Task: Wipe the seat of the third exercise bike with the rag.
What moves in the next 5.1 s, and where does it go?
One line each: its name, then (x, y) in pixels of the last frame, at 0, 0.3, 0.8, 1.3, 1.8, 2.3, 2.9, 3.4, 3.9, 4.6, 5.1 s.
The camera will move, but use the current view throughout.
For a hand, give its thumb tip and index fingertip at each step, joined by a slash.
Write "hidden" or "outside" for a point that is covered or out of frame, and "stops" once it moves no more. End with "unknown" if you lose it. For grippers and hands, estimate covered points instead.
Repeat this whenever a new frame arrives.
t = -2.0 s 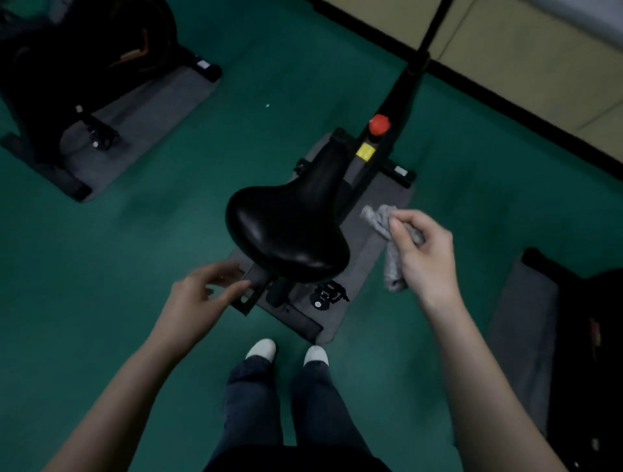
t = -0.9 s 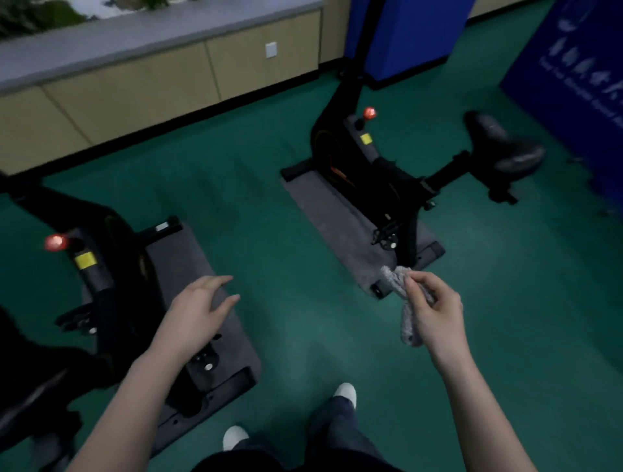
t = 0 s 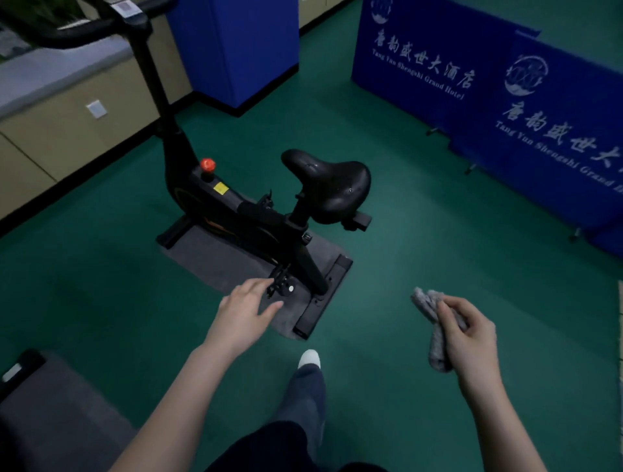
gray rag: (435, 323) (391, 224) (383, 171) (375, 143) (293, 160) (278, 160) (335, 163) (363, 161) (346, 175) (325, 164) (326, 187)
left hand: (280, 297)/(272, 274) (298, 223)/(288, 207) (308, 194)/(292, 186) (334, 182)/(311, 182) (346, 182)/(312, 186) (358, 193)/(312, 187) (357, 194)/(313, 189) (358, 202)/(316, 191) (356, 200)/(313, 194) stops
right hand: (436, 303)/(431, 302) (389, 212)/(384, 209) (375, 162)/(372, 160) (367, 140)/(365, 137) (300, 165)/(302, 170) (272, 154)/(275, 162) (322, 162)/(323, 166) (361, 160)/(356, 156) (356, 176)/(347, 180) (329, 165)/(321, 166) (333, 184)/(326, 188)

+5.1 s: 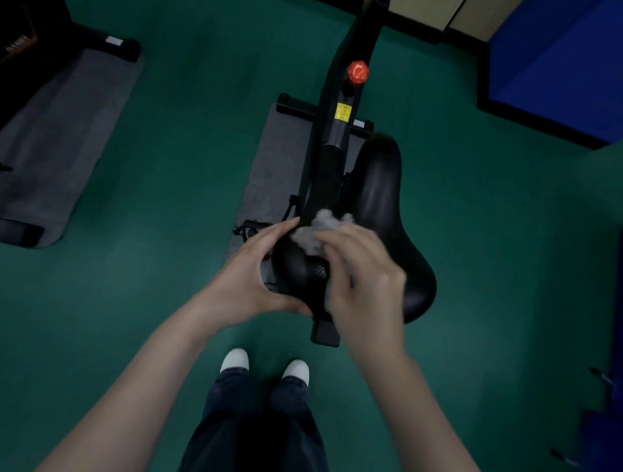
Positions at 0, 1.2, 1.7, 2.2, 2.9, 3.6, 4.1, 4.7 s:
gray rag: (323, 236) (271, 274) (285, 289) (281, 258) (322, 287) (433, 295) (432, 289) (429, 281)
left hand: (318, 316)/(305, 218) (323, 309)/(289, 269) (387, 329)/(337, 299) (385, 319)/(354, 303) (341, 324)/(271, 275) (322, 319)/(281, 245) (311, 323)/(290, 253) (301, 314)/(284, 250)
right hand: (338, 247)/(321, 238) (269, 285)/(265, 284) (278, 305)/(282, 309) (251, 271)/(250, 274) (338, 287)/(325, 298) (451, 294)/(458, 278) unknown

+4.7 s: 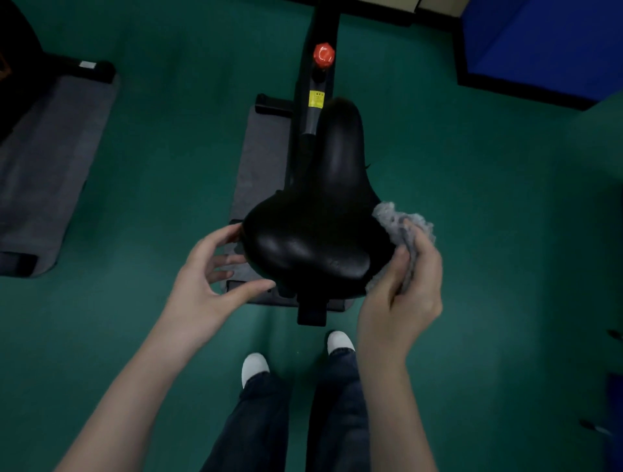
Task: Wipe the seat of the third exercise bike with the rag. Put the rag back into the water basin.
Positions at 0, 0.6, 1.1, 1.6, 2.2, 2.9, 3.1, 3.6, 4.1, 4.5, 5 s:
gray rag: (401, 236) (420, 246) outside outside outside outside outside outside outside outside outside
left hand: (269, 287)/(246, 224) (261, 258)/(246, 208) (410, 235)/(395, 189) outside outside outside outside outside outside outside outside
right hand: (408, 251)/(408, 226) (440, 234)/(432, 208) outside outside outside outside outside outside outside outside outside

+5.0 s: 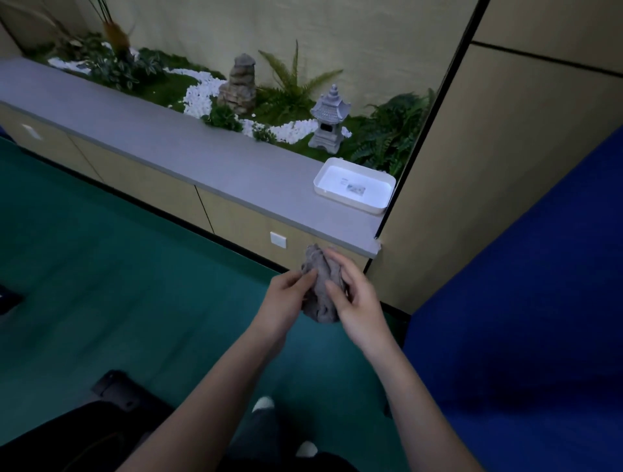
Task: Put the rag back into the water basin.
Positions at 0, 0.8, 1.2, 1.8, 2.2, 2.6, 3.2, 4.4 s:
gray rag: (322, 284) (290, 166) (298, 149) (327, 119) (322, 107) (325, 105) (345, 132) (350, 184)
left hand: (315, 272)/(323, 284) (271, 147)/(278, 154) (283, 133)/(296, 142) (316, 104)/(319, 106) (311, 90)/(313, 93) (320, 94)/(321, 86) (345, 115)/(348, 107) (347, 183)/(345, 180)
right hand: (326, 281)/(321, 250) (307, 154)/(306, 154) (312, 133)/(306, 128) (344, 115)/(342, 113) (340, 102)/(339, 98) (343, 101)/(342, 99) (354, 138)/(352, 138) (351, 184)/(360, 180)

